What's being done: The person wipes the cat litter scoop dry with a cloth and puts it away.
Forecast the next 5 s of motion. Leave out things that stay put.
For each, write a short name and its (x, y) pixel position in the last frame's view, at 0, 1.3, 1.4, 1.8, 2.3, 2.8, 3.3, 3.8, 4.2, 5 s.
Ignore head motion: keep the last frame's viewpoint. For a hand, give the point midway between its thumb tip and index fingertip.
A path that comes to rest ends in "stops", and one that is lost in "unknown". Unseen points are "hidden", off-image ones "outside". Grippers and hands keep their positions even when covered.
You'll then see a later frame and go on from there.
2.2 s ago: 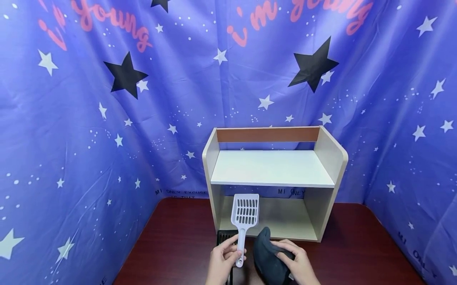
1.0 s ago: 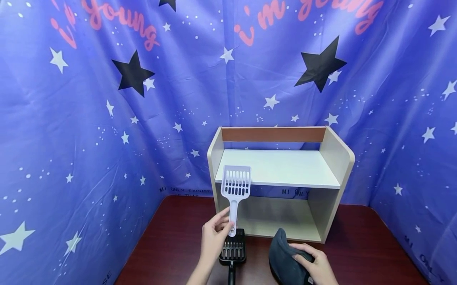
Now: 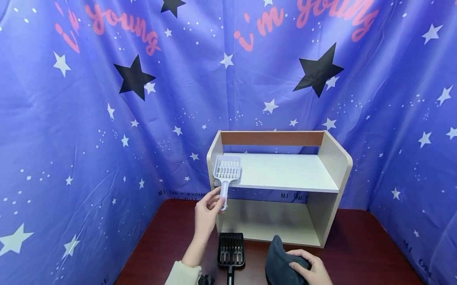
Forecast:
white litter scoop: (226, 175) (231, 164) stops
black litter scoop: (231, 258) (231, 258) (231, 258) (231, 258) (231, 258) (231, 258) (231, 258) (231, 258) (231, 249) (246, 241)
dark gray cloth: (285, 264) (286, 271) (286, 271) (286, 272) (286, 272) (286, 272) (286, 271) (286, 273) (286, 273) (281, 277)
left hand: (226, 194) (231, 175) (231, 175) (228, 179) (221, 205) (218, 245) (224, 275) (231, 284) (233, 284) (229, 266)
right hand: (292, 261) (293, 264) (294, 265) (293, 264) (294, 265) (295, 266) (295, 265) (294, 267) (294, 268) (289, 273)

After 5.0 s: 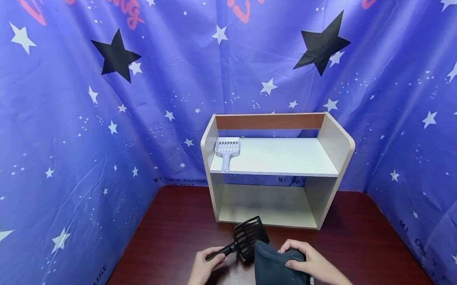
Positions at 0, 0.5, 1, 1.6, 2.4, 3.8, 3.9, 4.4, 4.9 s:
black litter scoop: (245, 241) (251, 249) (260, 249) (264, 248) stops
dark gray cloth: (280, 265) (277, 257) (277, 254) (280, 253) (286, 249) (279, 251) (278, 251) (280, 250) (284, 248)
left hand: (227, 254) (239, 257) (251, 259) (254, 258) (247, 259) (254, 257) (255, 256) (252, 256) (246, 255)
right hand: (288, 260) (282, 237) (282, 235) (288, 230) (297, 228) (281, 232) (282, 231) (288, 229) (298, 227)

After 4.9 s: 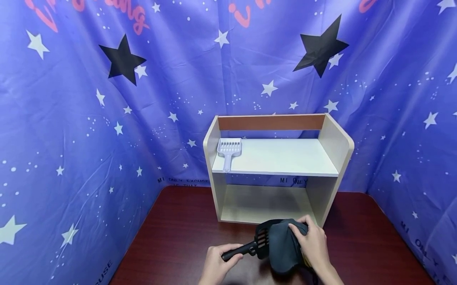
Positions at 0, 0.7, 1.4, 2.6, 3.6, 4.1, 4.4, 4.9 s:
black litter scoop: (262, 244) (254, 239) (258, 245) (253, 237) (255, 241) (250, 240) (247, 236) (256, 241)
dark gray cloth: (285, 246) (301, 222) (266, 232) (275, 230) (268, 220) (269, 231) (279, 233) (262, 228)
left hand: (247, 253) (231, 248) (238, 248) (227, 242) (231, 245) (227, 245) (224, 242) (232, 244)
right hand: (298, 226) (310, 211) (274, 227) (285, 227) (277, 218) (277, 228) (284, 222) (271, 223)

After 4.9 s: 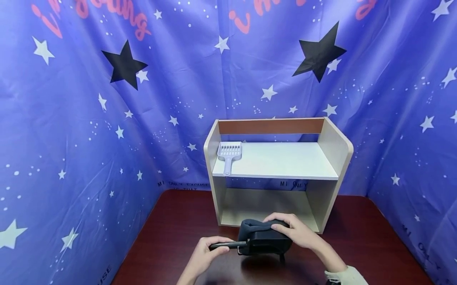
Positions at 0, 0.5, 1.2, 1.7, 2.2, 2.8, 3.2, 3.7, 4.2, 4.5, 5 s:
black litter scoop: (257, 245) (250, 238) (242, 216) (246, 216) (248, 221) (247, 214) (246, 212) (245, 213) (255, 222) (251, 217) (250, 214)
dark gray cloth: (263, 231) (279, 235) (280, 230) (275, 219) (274, 222) (270, 238) (265, 244) (270, 246) (283, 218) (277, 232) (267, 243)
left hand: (233, 247) (226, 243) (220, 232) (236, 239) (246, 245) (245, 240) (248, 238) (246, 239) (253, 246) (252, 244) (253, 239)
right hand: (272, 226) (282, 223) (293, 219) (285, 213) (280, 214) (275, 225) (266, 234) (274, 233) (288, 208) (280, 220) (271, 235)

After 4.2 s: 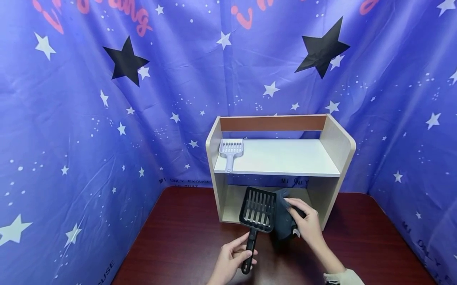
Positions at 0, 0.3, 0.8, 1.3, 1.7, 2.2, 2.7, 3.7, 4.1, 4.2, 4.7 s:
black litter scoop: (256, 219) (252, 214) (252, 210) (249, 213) (257, 219) (257, 218) (256, 212) (253, 182) (257, 163) (258, 161) hidden
dark gray cloth: (284, 215) (278, 229) (269, 240) (273, 242) (286, 217) (283, 224) (274, 240) (290, 248) (297, 249) (297, 250) hidden
left hand: (255, 243) (253, 240) (254, 236) (251, 238) (257, 244) (257, 243) (258, 236) (253, 208) (260, 184) (261, 180) unknown
right hand: (290, 205) (282, 217) (272, 232) (277, 232) (292, 207) (287, 215) (279, 233) (300, 239) (306, 244) (308, 244) unknown

